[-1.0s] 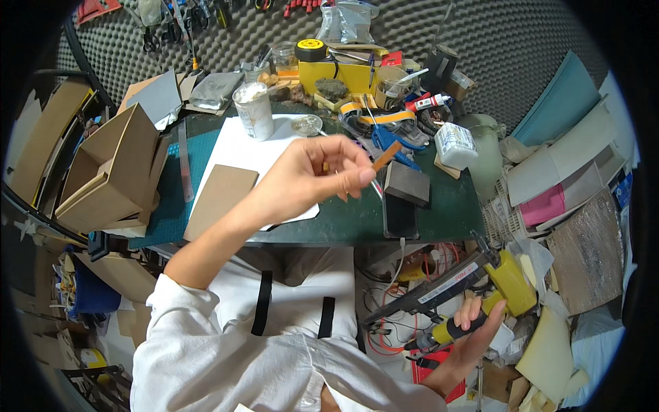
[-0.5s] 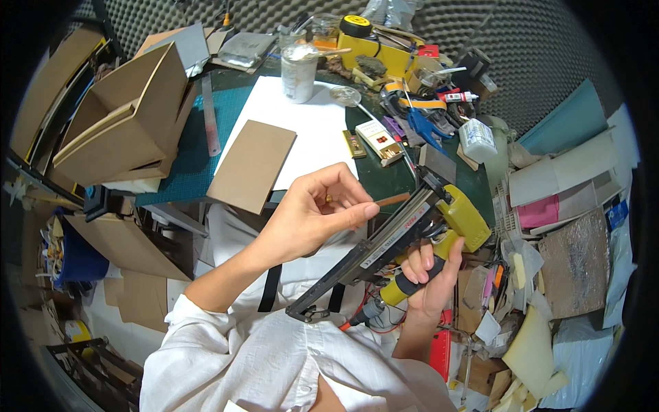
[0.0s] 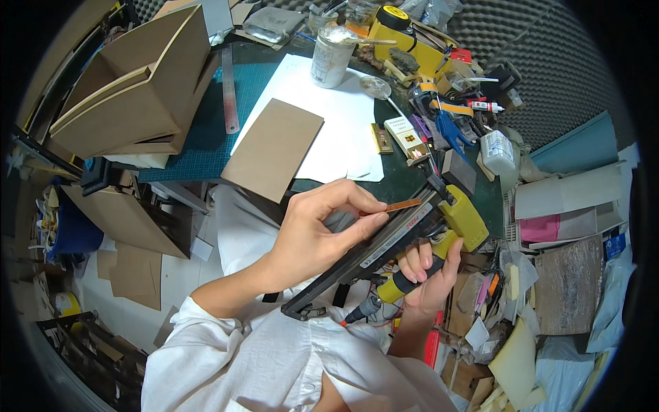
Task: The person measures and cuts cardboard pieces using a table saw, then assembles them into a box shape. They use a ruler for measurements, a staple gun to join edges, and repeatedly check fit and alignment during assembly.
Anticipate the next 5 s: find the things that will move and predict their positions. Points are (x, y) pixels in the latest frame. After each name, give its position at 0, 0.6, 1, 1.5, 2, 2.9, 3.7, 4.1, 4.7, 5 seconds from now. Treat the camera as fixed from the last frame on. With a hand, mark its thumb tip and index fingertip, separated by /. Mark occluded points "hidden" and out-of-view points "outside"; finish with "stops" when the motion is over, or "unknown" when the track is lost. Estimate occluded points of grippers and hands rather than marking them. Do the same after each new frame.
yellow and black pneumatic nail gun: (420, 237) (415, 234) (413, 235) (410, 235) (410, 236) (428, 234) (514, 229) (488, 216) stops
thick brown rectangular board: (273, 149) (273, 149) (273, 149) (273, 149) (273, 149) (273, 149) (278, 148) (275, 143) (317, 123) (303, 128)
left hand: (377, 222)/(374, 211) (382, 220)/(375, 209) (381, 222)/(380, 210) (388, 215)/(396, 190) (401, 244)/(402, 195) (329, 278)/(364, 228) (301, 168)/(269, 128) (293, 164)/(269, 127) (327, 171)/(287, 120) (319, 185)/(268, 98)
right hand: (463, 238)/(428, 215) (456, 236)/(423, 216) (454, 235)/(420, 218) (451, 233)/(420, 215) (445, 233)/(414, 214) (456, 231)/(432, 222) (510, 247)/(521, 235) (489, 232)/(499, 208) (372, 176)/(388, 134) (312, 147)/(317, 122)

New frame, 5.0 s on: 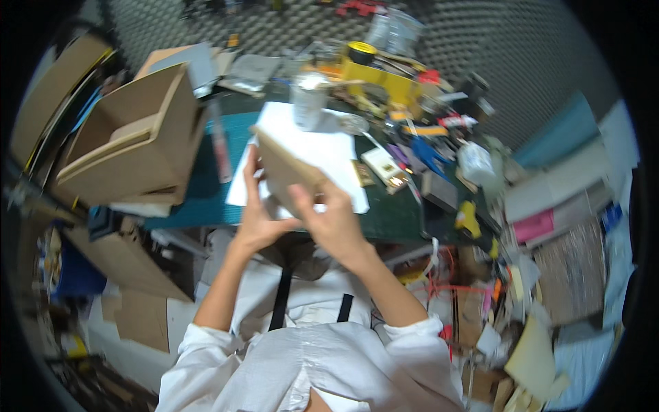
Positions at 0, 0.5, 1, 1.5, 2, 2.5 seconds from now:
thick brown rectangular board: (287, 173) (254, 188) (228, 205) (232, 204) (236, 199) (238, 201)
left hand: (307, 223)/(254, 148) (251, 192)/(252, 174) (228, 185)/(232, 190) (238, 189)/(237, 193) stops
right hand: (297, 190)/(298, 167) (447, 271)/(445, 270) (419, 264)/(421, 266) (417, 274)/(418, 276) (425, 255)/(427, 258) (425, 257)/(426, 260)

